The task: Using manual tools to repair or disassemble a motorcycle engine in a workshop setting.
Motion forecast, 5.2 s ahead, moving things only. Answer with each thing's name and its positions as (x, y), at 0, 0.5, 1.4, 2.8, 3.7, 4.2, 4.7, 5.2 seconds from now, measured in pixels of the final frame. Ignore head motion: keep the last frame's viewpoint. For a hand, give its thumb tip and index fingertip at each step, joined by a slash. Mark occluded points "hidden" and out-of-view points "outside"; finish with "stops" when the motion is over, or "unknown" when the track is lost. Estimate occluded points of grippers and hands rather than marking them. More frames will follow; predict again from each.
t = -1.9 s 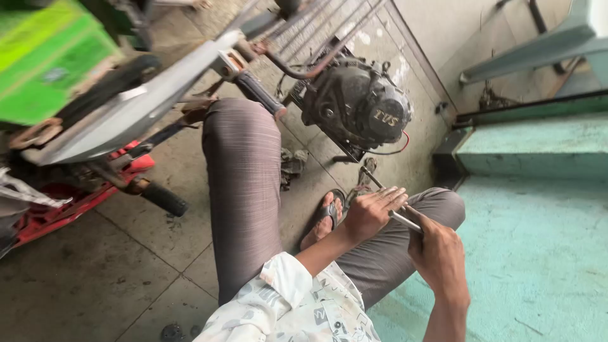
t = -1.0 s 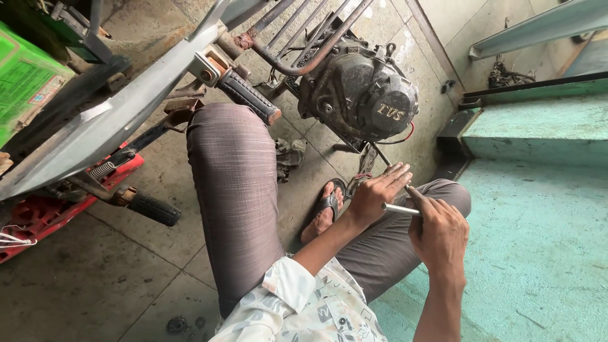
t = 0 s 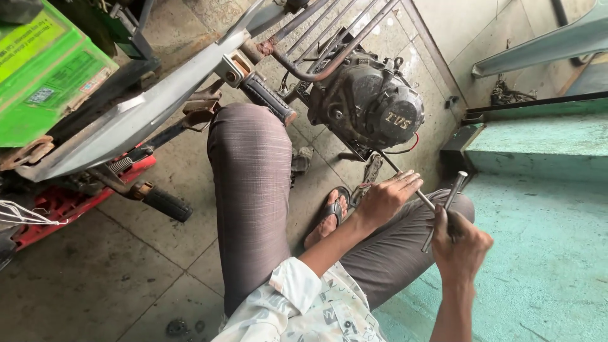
metal T-handle socket wrench: (416, 191) (413, 190) (414, 190) (362, 156) (339, 150) (353, 156) (370, 151) (383, 171)
left hand: (405, 190)/(419, 178) (407, 190)/(417, 180) (406, 191)/(416, 181) (355, 151)/(359, 132) (329, 165)/(334, 183) (400, 228)/(385, 227) (330, 165)/(331, 150) (373, 170)/(370, 152)
right hand: (443, 210)/(443, 210) (451, 215)/(464, 198) (442, 204)/(439, 213) (379, 167)/(377, 163) (369, 167)/(363, 152) (377, 157)/(367, 153) (378, 151)/(378, 154) (426, 173)/(426, 161)

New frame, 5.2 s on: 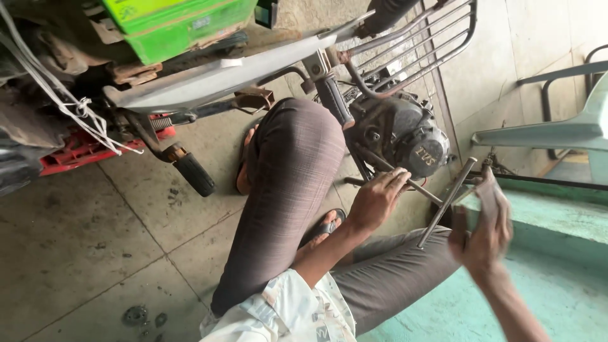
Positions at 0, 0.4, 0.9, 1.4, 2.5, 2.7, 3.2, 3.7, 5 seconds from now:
metal T-handle socket wrench: (418, 188) (412, 186) (405, 175) (407, 193) (402, 204) (404, 205) (406, 203) (404, 200) (436, 224)
left hand: (405, 187)/(407, 170) (401, 188)/(406, 171) (398, 183)/(400, 159) (399, 194)/(409, 177) (401, 209)/(406, 195) (401, 209)/(406, 195) (399, 204)/(409, 193) (400, 203)/(407, 191) (420, 226)/(436, 210)
right hand: (464, 196)/(466, 185) (434, 206)/(418, 189) (412, 186)/(408, 179) (419, 209)/(416, 198) (423, 236)/(408, 208) (424, 230)/(408, 208) (426, 227)/(411, 203) (410, 222)/(401, 200) (448, 255)/(445, 236)

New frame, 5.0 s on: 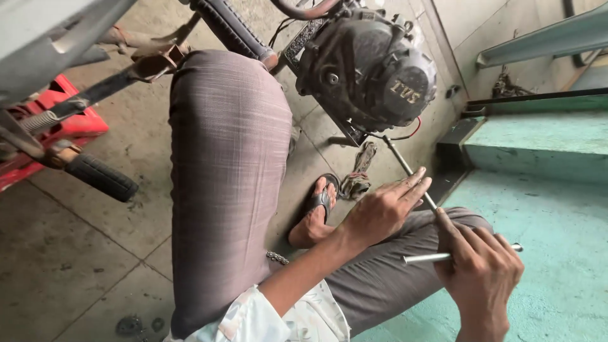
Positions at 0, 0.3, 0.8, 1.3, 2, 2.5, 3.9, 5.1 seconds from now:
metal T-handle socket wrench: (425, 195) (421, 191) (426, 184) (414, 172) (425, 179) (429, 186) (426, 174) (438, 181)
left hand: (406, 198)/(424, 176) (393, 199)/(417, 168) (393, 201)/(421, 168) (402, 198)/(422, 169) (405, 198)/(425, 163) (406, 202)/(428, 165) (404, 206)/(421, 161) (407, 213)/(431, 172)
right hand: (442, 232)/(437, 210) (439, 226)/(431, 202) (450, 217)/(441, 200) (433, 210)/(433, 187) (455, 196)/(456, 184) (463, 217)/(455, 200) (452, 198)/(440, 177) (465, 209)/(456, 191)

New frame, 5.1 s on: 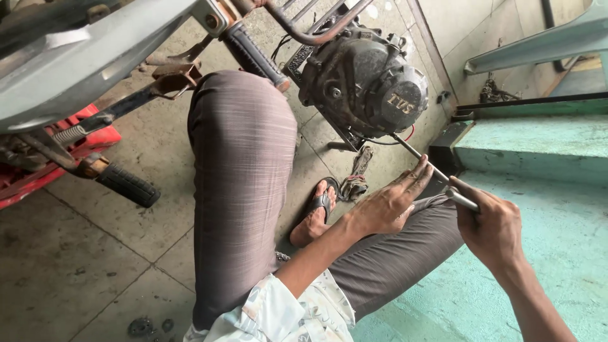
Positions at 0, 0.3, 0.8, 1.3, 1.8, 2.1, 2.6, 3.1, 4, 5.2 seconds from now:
metal T-handle socket wrench: (435, 172) (434, 169) (431, 165) (436, 155) (455, 154) (468, 152) (457, 154) (472, 127) (442, 171) (452, 162)
left hand: (408, 204)/(428, 163) (408, 206)/(426, 162) (409, 204)/(427, 160) (411, 211)/(439, 166) (421, 194)/(452, 142) (446, 168)/(470, 144) (448, 155)/(449, 145) (445, 132)/(457, 125) (435, 169)/(440, 161) (444, 152)/(442, 150)
right hand: (461, 197)/(453, 180) (459, 193)/(453, 175) (456, 193)/(444, 164) (445, 156)/(471, 109) (487, 122)/(512, 89) (508, 131)/(574, 116) (514, 145)/(491, 123) (533, 137)/(513, 105) (483, 206)/(479, 199) (490, 192)/(494, 202)

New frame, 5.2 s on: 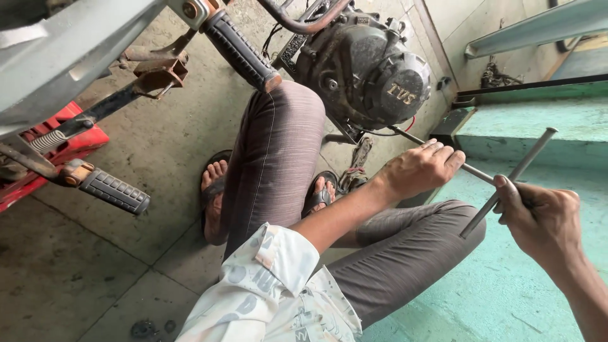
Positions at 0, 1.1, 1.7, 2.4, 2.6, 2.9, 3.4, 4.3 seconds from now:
metal T-handle socket wrench: (462, 165) (464, 164) (457, 168) (460, 160) (465, 160) (456, 154) stops
left hand: (453, 157)/(451, 154) (448, 155)/(453, 152) (443, 152)/(445, 150) (439, 155)/(452, 149) (437, 149)/(450, 144) (434, 142)/(447, 135) (433, 140)/(444, 132) (429, 144)/(443, 135)
right hand: (501, 195)/(505, 204) (522, 186)/(529, 188) (527, 197)/(527, 180) (490, 181)/(503, 186) (528, 181)/(528, 175) (496, 175)/(505, 171) (483, 170)/(495, 167) (509, 180)/(493, 163)

